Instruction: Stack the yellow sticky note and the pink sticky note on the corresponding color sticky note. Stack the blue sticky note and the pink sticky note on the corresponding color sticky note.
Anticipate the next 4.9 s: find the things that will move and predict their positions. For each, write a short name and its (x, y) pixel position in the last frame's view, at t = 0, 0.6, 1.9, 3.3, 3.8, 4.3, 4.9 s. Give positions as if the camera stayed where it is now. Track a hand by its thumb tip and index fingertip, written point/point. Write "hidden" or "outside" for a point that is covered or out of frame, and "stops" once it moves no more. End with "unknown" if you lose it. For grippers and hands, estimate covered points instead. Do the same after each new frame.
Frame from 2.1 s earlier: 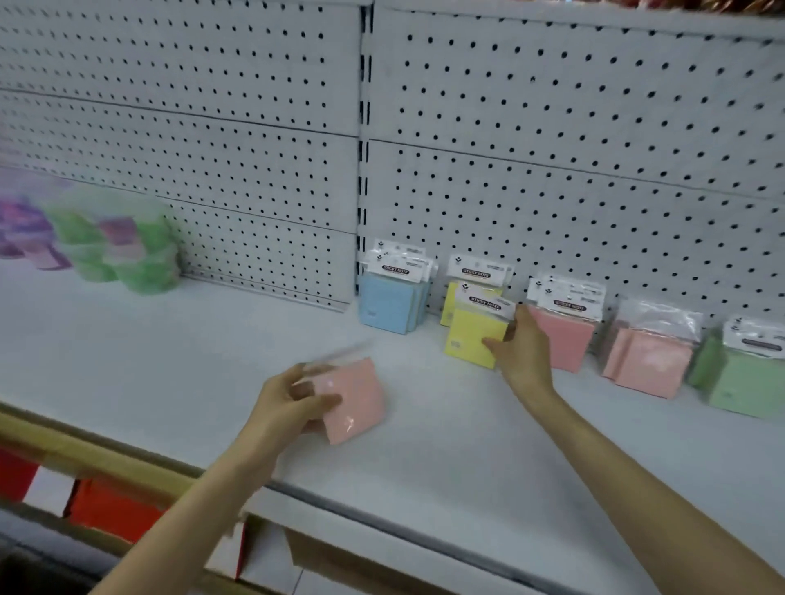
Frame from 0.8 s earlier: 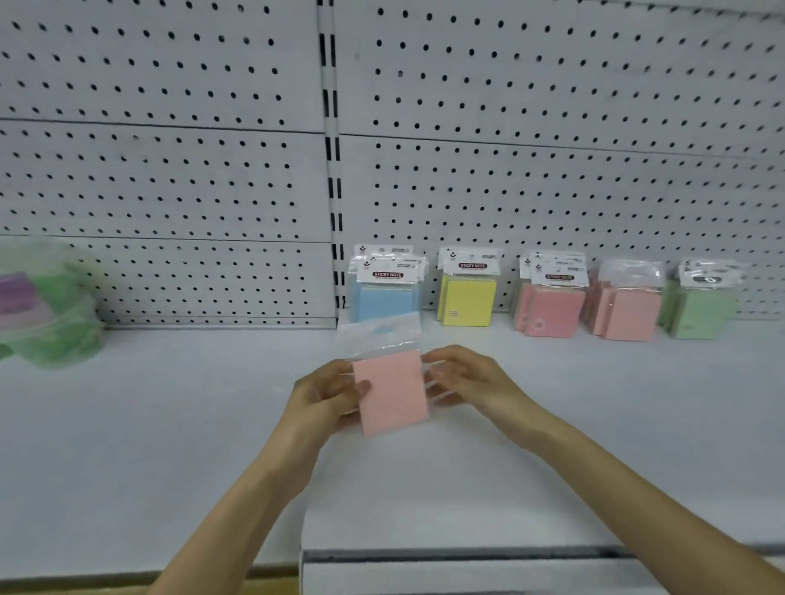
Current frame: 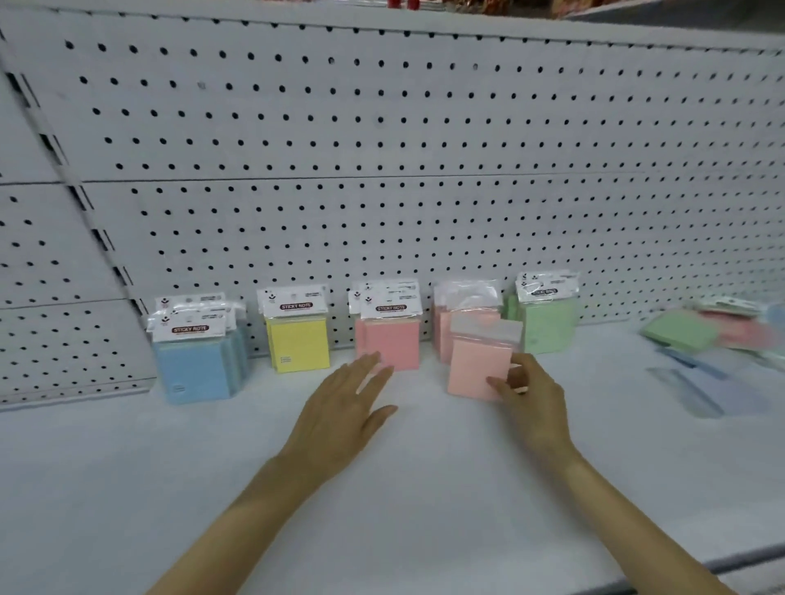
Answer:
light pink sticky note pack: (480, 363) (472, 336) stops
blue sticky note pack with clear top: (724, 393) (724, 393) (724, 393) outside outside outside outside
left hand: (388, 404)/(381, 378) (427, 396)/(401, 367) outside/(729, 373) outside outside outside outside
right hand: (491, 379)/(498, 364) (487, 348)/(502, 320) outside outside outside outside outside

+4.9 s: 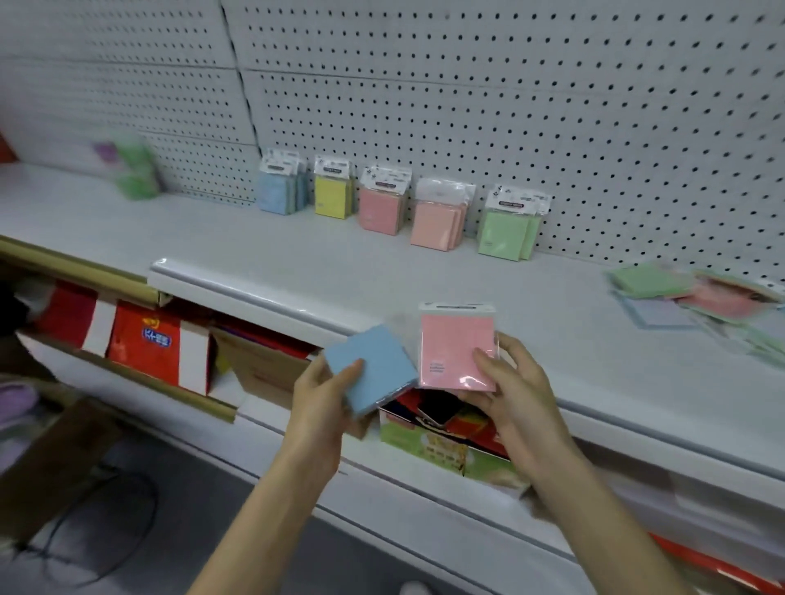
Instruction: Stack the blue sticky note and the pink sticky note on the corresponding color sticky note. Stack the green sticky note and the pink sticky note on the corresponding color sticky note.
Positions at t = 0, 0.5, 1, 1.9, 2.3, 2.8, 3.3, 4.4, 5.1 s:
blue sticky note pack with clear top: (370, 367) (316, 269) (300, 234) (277, 194) (278, 194) (272, 191) stops
pink sticky note pack with white label: (457, 350) (401, 275) (381, 224) (379, 212) (375, 211) stops
green sticky note pack with clear top: (649, 281) (649, 281) (649, 281) (649, 281) (649, 281) (649, 281) (649, 281) (660, 283) (637, 323)
green sticky note pack with white label: (750, 286) (750, 286) (750, 286) (750, 286) (750, 286) (750, 286) (750, 286) (750, 286) (773, 320)
left hand: (364, 363)/(359, 353) (308, 270)/(310, 264) (292, 240)/(291, 231) (265, 203)/(260, 187) (270, 202)/(260, 180) (305, 198)/(299, 159) (492, 299)/(497, 262) (660, 283)/(649, 263) (653, 328)/(634, 307)
right hand: (474, 351)/(473, 334) (409, 282)/(420, 263) (384, 234)/(401, 203) (375, 220)/(390, 187) (368, 216)/(382, 188) (370, 224)/(386, 196) (638, 382)/(668, 347) outside outside/(764, 334)

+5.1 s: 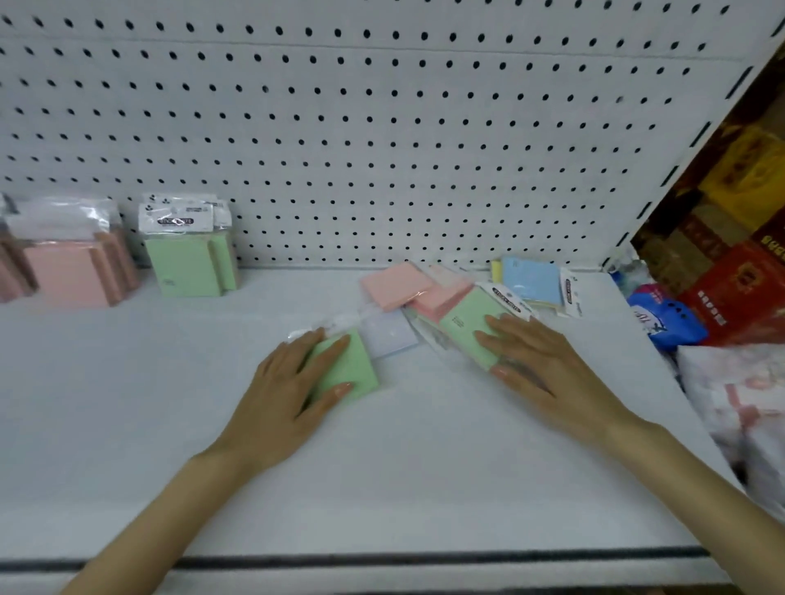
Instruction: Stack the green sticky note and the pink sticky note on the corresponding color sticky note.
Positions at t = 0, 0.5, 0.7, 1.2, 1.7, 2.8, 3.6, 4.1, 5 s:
green sticky note pack with clear top: (343, 364) (334, 375) (332, 378) (258, 428) (145, 488) outside outside outside (192, 264)
light pink sticky note pack: (396, 285) (396, 285) (388, 288) (344, 329) (253, 378) (119, 410) (64, 270) (70, 265) (70, 265)
green sticky note pack with white label: (478, 321) (491, 365) stops
left hand: (343, 382)/(345, 338) (336, 387)/(281, 333) (339, 391)/(289, 346) (269, 438)/(217, 415) (80, 505)/outside outside outside outside (83, 339)/(95, 307)
right hand: (497, 368)/(476, 336) (413, 276)/(432, 274) (386, 289)/(424, 278) (354, 331)/(347, 289) (271, 359)/(318, 303) (135, 394)/(168, 356) (88, 285)/(110, 254) (13, 340)/(8, 315) (204, 289)/(233, 267)

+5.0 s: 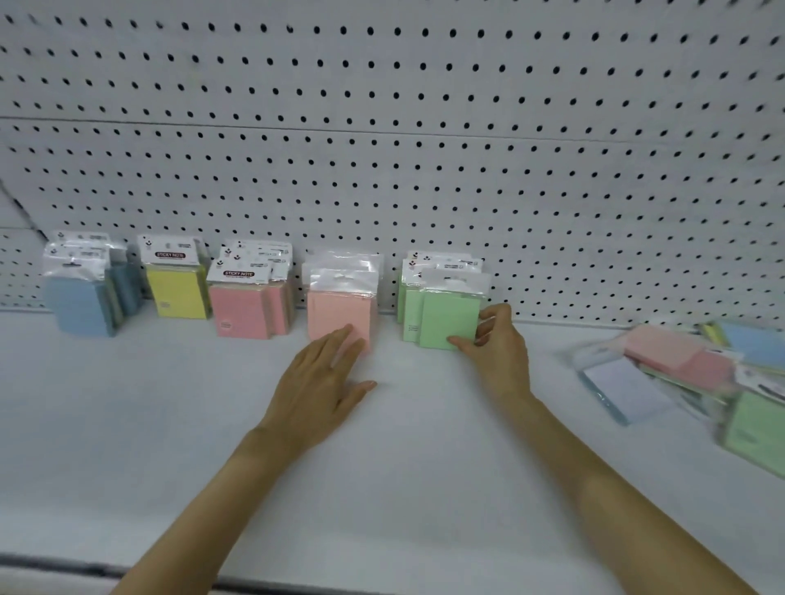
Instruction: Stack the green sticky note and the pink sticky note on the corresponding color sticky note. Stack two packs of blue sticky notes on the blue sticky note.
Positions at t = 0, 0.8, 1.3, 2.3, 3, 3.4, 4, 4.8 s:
blue sticky note pack with clear top: (626, 389) (626, 389) (626, 389) (764, 571) (744, 571) outside outside outside
blue sticky note pack with white label: (754, 345) (754, 345) (754, 345) outside outside outside outside outside
left hand: (369, 379)/(355, 349) (725, 577)/(609, 450) (708, 417)/(648, 371) outside/(784, 571) outside/(776, 555) outside outside outside
right hand: (449, 339)/(480, 320) outside outside outside outside outside outside outside/(734, 506)

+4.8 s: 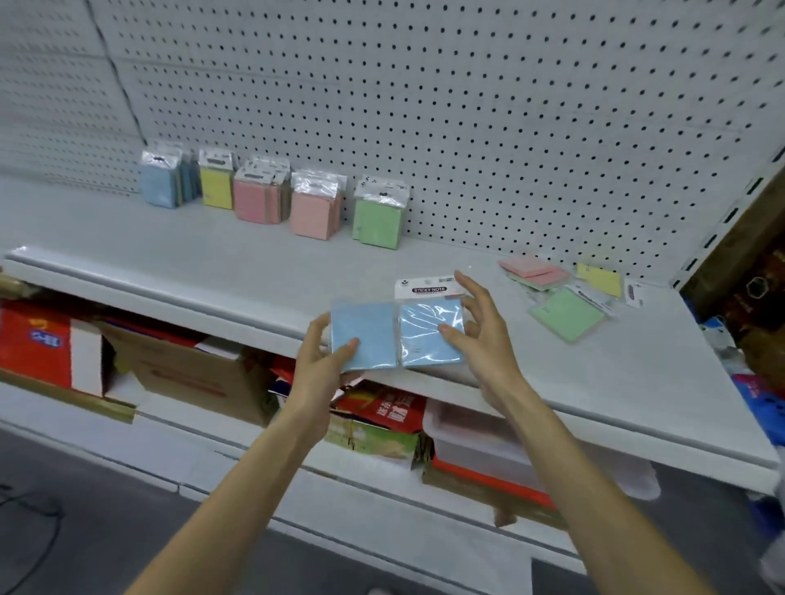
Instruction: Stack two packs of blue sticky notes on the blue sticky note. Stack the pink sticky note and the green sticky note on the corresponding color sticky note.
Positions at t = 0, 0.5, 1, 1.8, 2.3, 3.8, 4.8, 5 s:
blue sticky note pack with clear top: (364, 335) (262, 250) (151, 227) (85, 203) (102, 202) (154, 191) stops
blue sticky note pack with white label: (430, 329) (311, 236) (201, 216) (130, 180) (126, 174) (115, 146) hidden hidden
left hand: (357, 339)/(344, 310) (255, 250)/(233, 215) (139, 225)/(121, 195) (66, 200)/(56, 172) (81, 198)/(73, 171) (159, 193)/(173, 164) (431, 279)/(458, 246) (498, 269)/(505, 245)
right hand: (444, 329)/(454, 275) (319, 237)/(330, 192) (214, 223)/(217, 202) (146, 193)/(154, 182) (150, 180)/(167, 160) (194, 206)/(214, 187) (533, 362)/(570, 347) (571, 336)/(609, 341)

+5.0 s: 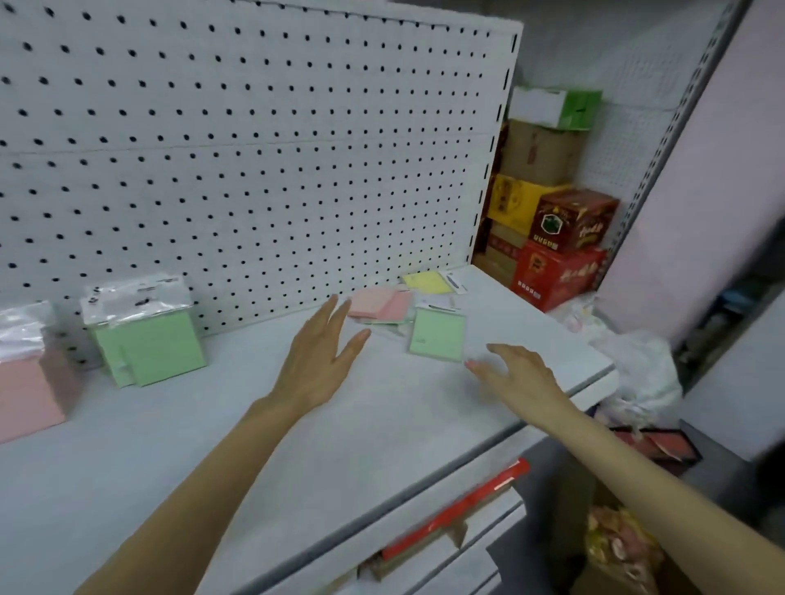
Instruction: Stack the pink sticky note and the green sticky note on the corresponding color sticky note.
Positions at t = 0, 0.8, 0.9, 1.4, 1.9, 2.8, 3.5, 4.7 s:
green sticky note pack with white label: (438, 332) (455, 314) (456, 314) (445, 334) (151, 537) outside (138, 359) (133, 351)
light pink sticky note pack: (370, 302) (375, 309) (372, 310) (354, 334) (56, 582) outside (30, 402) (18, 407)
left hand: (364, 330)/(349, 297) (381, 313)/(361, 286) (381, 317)/(358, 284) (348, 341)/(341, 328) outside/(24, 592) outside outside (188, 361)/(177, 332)
right hand: (468, 360)/(485, 341) (447, 326)/(468, 312) (449, 324)/(468, 311) (456, 342)/(462, 328) (189, 537)/(187, 520) outside (176, 377)/(169, 352) (352, 335)/(364, 317)

